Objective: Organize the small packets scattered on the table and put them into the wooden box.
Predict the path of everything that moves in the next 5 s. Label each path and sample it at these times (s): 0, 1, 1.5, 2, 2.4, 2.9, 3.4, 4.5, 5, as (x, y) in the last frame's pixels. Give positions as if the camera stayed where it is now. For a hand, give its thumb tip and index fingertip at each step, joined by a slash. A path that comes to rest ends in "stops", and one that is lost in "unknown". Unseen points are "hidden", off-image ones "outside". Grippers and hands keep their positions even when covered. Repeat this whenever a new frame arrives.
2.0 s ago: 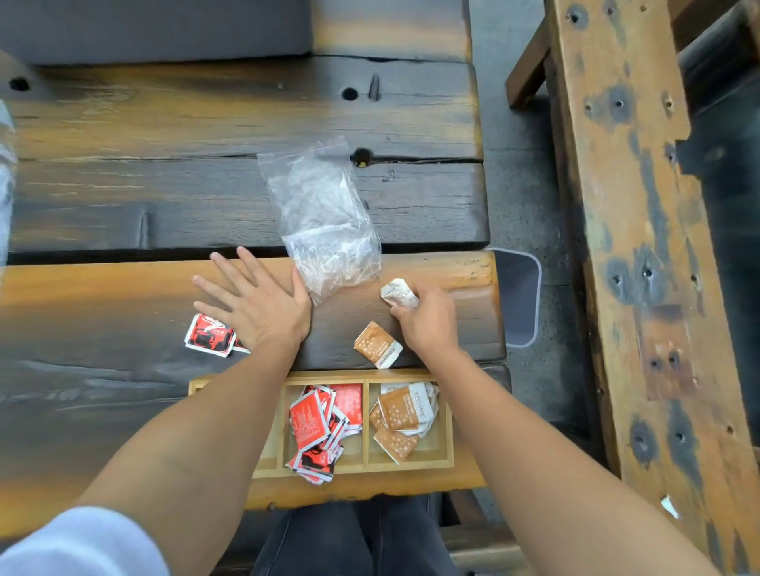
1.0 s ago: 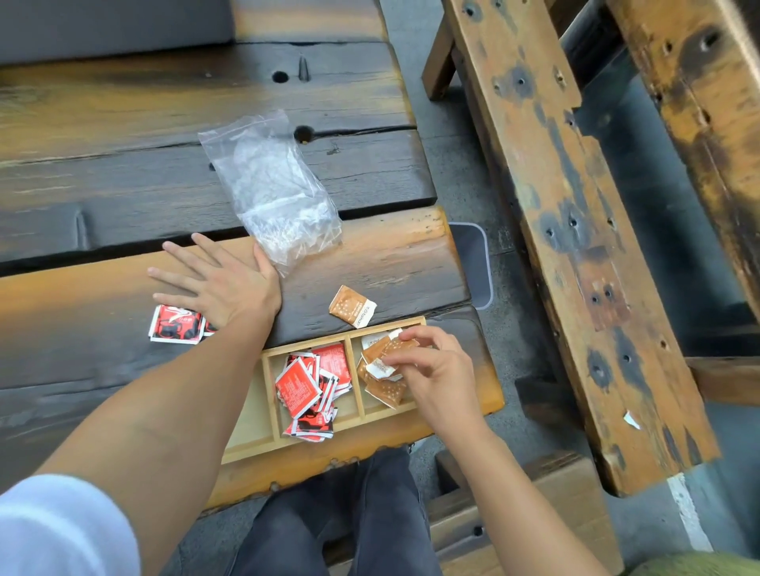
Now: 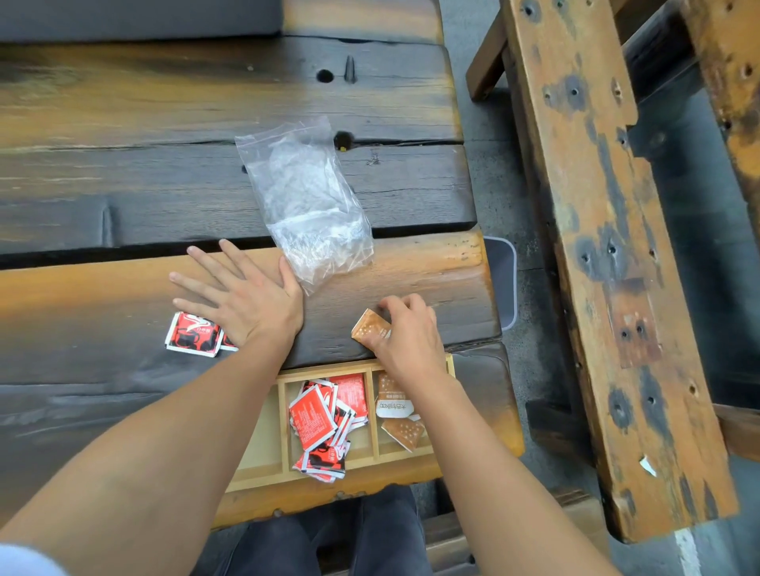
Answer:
brown and white sugar packet: (372, 329) (403, 335) (433, 382) (429, 407) (420, 400) stops
red and black packet: (228, 344) (228, 344) (228, 344) (228, 344) (228, 344) (228, 344) (226, 343) (279, 369) (331, 418)
left hand: (280, 262)/(226, 252) (281, 262)/(228, 253) (282, 262)/(229, 255) (281, 263)/(228, 254) (283, 262)/(227, 251) (119, 331)/(102, 309) (104, 396)/(56, 364) stops
right hand: (363, 334)/(378, 307) (404, 326)/(395, 325) (434, 378)/(426, 371) (430, 405)/(425, 396) (457, 423)/(451, 416) (285, 408)/(273, 406) (250, 350)/(243, 340) (274, 377)/(271, 382) (325, 424)/(334, 442)

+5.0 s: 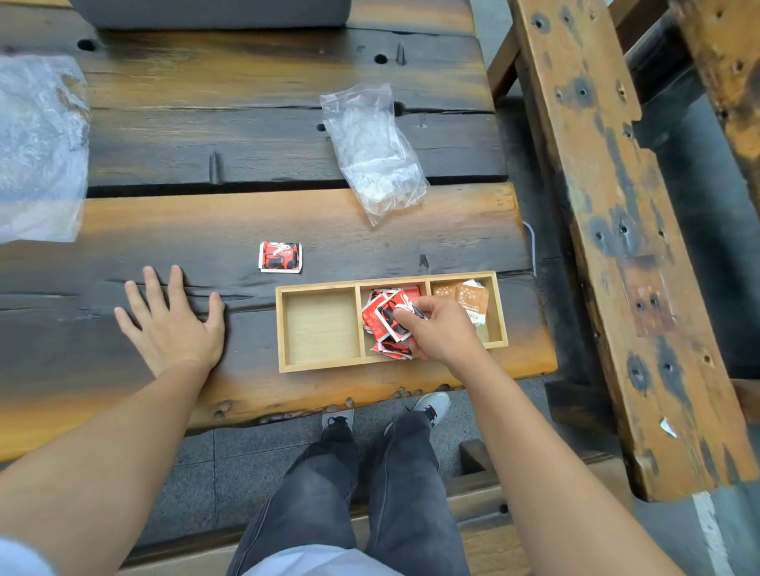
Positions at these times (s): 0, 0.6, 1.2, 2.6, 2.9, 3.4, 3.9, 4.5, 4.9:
red and black packet: (399, 315) (379, 308) stops
red and black packet: (280, 257) (280, 257) (280, 257) (333, 271) (390, 293) (423, 316) (408, 310) (413, 303) (413, 303)
right hand: (399, 311)/(404, 330) (400, 300)/(402, 307) (311, 260)/(308, 257) (328, 273)/(338, 284) (388, 296)/(385, 300) (424, 325)/(431, 332) (414, 326)/(422, 316) (445, 332)/(442, 319) (426, 294)/(424, 290)

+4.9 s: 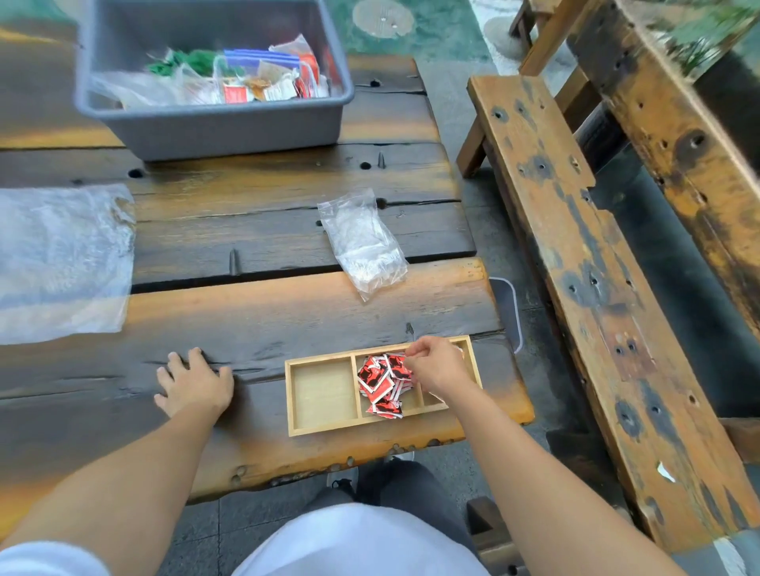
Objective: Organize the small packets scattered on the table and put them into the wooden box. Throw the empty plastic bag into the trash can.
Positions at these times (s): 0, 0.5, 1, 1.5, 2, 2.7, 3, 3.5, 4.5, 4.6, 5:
clear plastic zip bag: (362, 243) (366, 246) (360, 258) (421, 266) (534, 299) (506, 329) (486, 325) (483, 310) stops
left hand: (224, 369)/(197, 360) (353, 265)/(353, 271) (368, 281)/(364, 281) (418, 283)/(406, 278) (547, 299)/(548, 299) (515, 316)/(520, 319) (500, 319)/(497, 317) (516, 307)/(510, 308) (369, 267)/(358, 270) (362, 271)/(342, 275) (370, 288)/(368, 288)
right hand: (409, 360)/(407, 357) (415, 256)/(412, 254) (399, 272)/(402, 265) (463, 296)/(467, 285) (577, 334)/(584, 325) (534, 345)/(535, 342) (513, 345)/(510, 345) (528, 322)/(524, 320) (406, 260)/(406, 256) (399, 264)/(402, 259) (398, 281)/(399, 278)

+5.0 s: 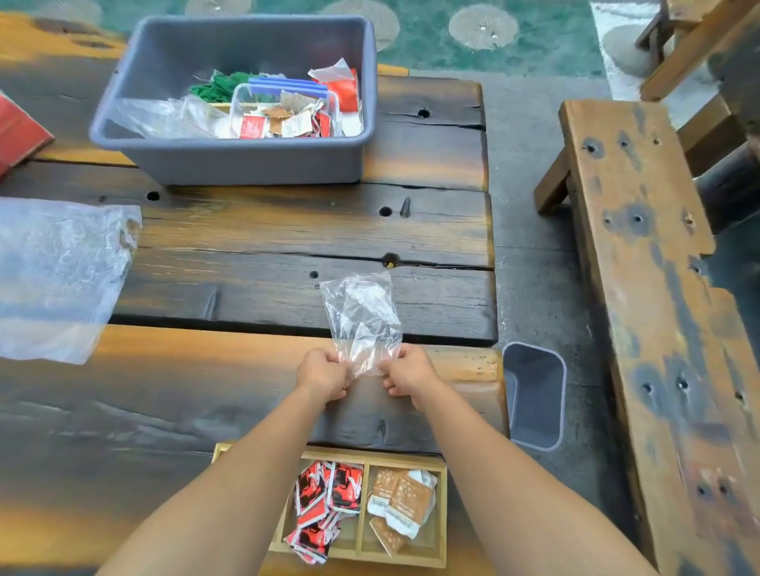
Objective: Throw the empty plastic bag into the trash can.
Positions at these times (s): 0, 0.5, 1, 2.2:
clear plastic zip bag: (361, 323) (476, 335) (595, 413) (524, 402)
left hand: (348, 365)/(345, 366) (437, 353)/(438, 357) (566, 407)/(566, 409) (528, 391)/(525, 388)
right hand: (381, 365)/(382, 363) (489, 383)/(506, 384) (609, 460)/(617, 467) (528, 429)/(528, 427)

